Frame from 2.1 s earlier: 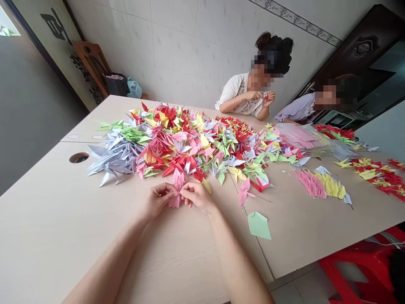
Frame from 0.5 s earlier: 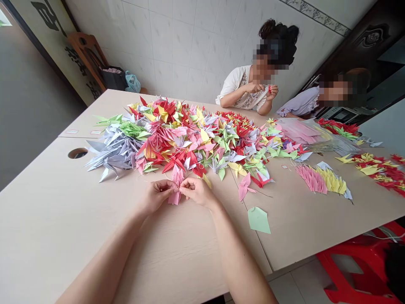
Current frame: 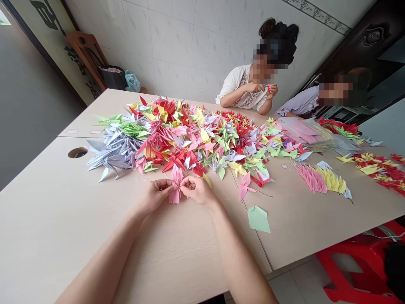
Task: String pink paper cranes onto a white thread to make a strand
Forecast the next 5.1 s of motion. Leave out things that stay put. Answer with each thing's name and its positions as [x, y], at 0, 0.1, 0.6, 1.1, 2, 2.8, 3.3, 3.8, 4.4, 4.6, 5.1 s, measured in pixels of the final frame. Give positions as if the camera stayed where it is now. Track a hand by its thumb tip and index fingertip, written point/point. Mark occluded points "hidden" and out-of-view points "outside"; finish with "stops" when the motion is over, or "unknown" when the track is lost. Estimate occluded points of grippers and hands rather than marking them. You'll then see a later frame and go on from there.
tightly stacked pink paper crane strand: [176, 185] [176, 185] [176, 185] [176, 185] [178, 184] [179, 184] [176, 186] [173, 186] [164, 201] [160, 203] [165, 210]
left hand: [178, 186]/[178, 190] [178, 186]/[178, 191] [178, 185]/[178, 189] [179, 186]/[177, 191] [177, 193]/[171, 184] [178, 195]/[173, 192] [177, 193]/[172, 176] [176, 187]/[172, 171] [173, 191]/[178, 184] [169, 193]/[173, 190] [177, 194]/[182, 193]
right hand: [182, 189]/[182, 190] [181, 189]/[182, 190] [181, 189]/[182, 190] [181, 188]/[182, 189] [183, 180]/[182, 185] [189, 176]/[188, 179] [184, 179]/[185, 182] [180, 177]/[179, 175] [194, 170]/[183, 175] [186, 182]/[185, 194] [181, 185]/[181, 190]

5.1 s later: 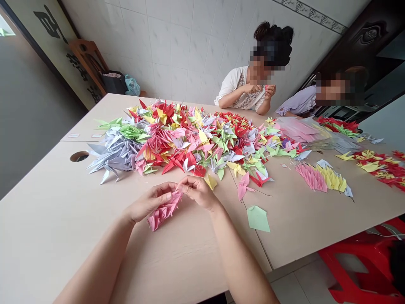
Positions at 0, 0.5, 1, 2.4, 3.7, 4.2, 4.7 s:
tightly stacked pink paper crane strand: [165, 210] [169, 210] [177, 216] [160, 190] [160, 200] [160, 193] [167, 192]
left hand: [176, 195]/[181, 193] [175, 190]/[173, 199] [177, 190]/[177, 199] [159, 178]/[159, 177] [147, 175]/[144, 179] [147, 173]/[147, 177] [151, 173]/[149, 177]
right hand: [179, 186]/[180, 191] [186, 176]/[187, 181] [179, 182]/[180, 187] [152, 207]/[164, 175] [169, 189]/[166, 187] [160, 203]/[159, 183] [163, 199]/[164, 188]

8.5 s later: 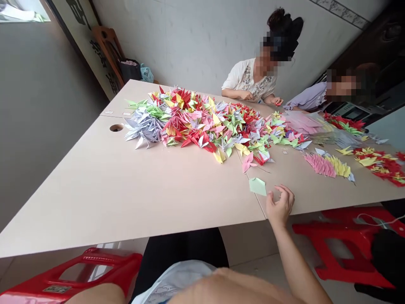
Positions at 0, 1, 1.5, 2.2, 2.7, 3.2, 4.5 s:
loosely threaded pink paper crane strand: hidden hidden hidden [192, 112] [213, 103] [187, 173] [189, 175]
right hand: [273, 192]/[275, 187] [277, 193]/[276, 187] [220, 147]/[214, 147] [203, 92]/[203, 92] [226, 28]/[226, 28] [203, 126]/[203, 126] [211, 147]/[212, 149]

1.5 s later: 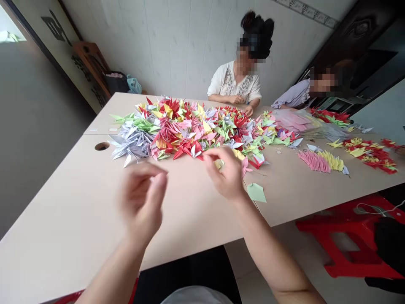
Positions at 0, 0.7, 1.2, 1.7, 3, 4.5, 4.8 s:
loosely threaded pink paper crane strand: hidden [181, 124] [199, 118] [181, 191] [184, 192] [188, 195] [188, 194]
right hand: [211, 164]/[205, 164] [190, 103]/[191, 103] [204, 42]/[203, 42] [193, 140]/[193, 139] [204, 159]/[205, 160] [194, 163]/[195, 164] [194, 163]/[194, 164]

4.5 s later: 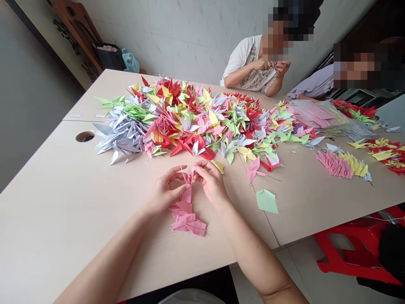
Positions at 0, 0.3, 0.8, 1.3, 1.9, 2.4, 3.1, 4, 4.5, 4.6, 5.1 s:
loosely threaded pink paper crane strand: [185, 207] [186, 205] [185, 209] [185, 208] [186, 209] [185, 210] [185, 217] stops
left hand: [189, 184]/[186, 167] [187, 181]/[188, 169] [188, 183]/[192, 173] [185, 178]/[187, 169] [190, 183]/[190, 181] [188, 180]/[187, 184] [192, 185]/[187, 191] [189, 179]/[187, 182] [183, 177]/[183, 181] [184, 176]/[183, 181] [184, 179]/[181, 184]
right hand: [195, 167]/[196, 168] [195, 167]/[194, 167] [197, 175]/[193, 174] [189, 175]/[189, 163] [192, 168]/[190, 168] [187, 175]/[188, 176] [189, 170]/[194, 183] [191, 169]/[195, 181] [188, 171]/[193, 181] [187, 171]/[192, 181] [183, 178]/[189, 181]

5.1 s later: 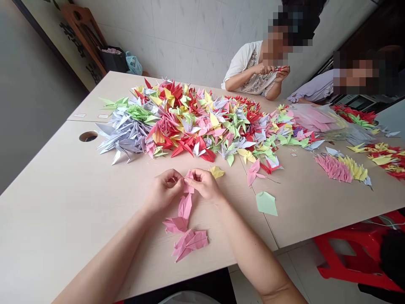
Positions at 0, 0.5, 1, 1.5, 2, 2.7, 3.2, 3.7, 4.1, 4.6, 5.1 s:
left hand: [185, 180]/[182, 185] [184, 175]/[183, 180] [190, 182]/[187, 185] [187, 182]/[191, 178] [185, 179]/[186, 181] [187, 182]/[186, 185] [186, 180]/[185, 185] [188, 180]/[186, 184] [187, 179]/[186, 181] [185, 176]/[186, 177] [183, 174]/[182, 176]
right hand: [184, 179]/[190, 182] [186, 178]/[189, 179] [188, 174]/[192, 179] [189, 173]/[186, 166] [189, 177]/[187, 168] [190, 177]/[188, 177] [189, 178]/[187, 180] [189, 178]/[189, 180] [189, 178]/[188, 180] [190, 179]/[189, 181] [184, 179]/[185, 180]

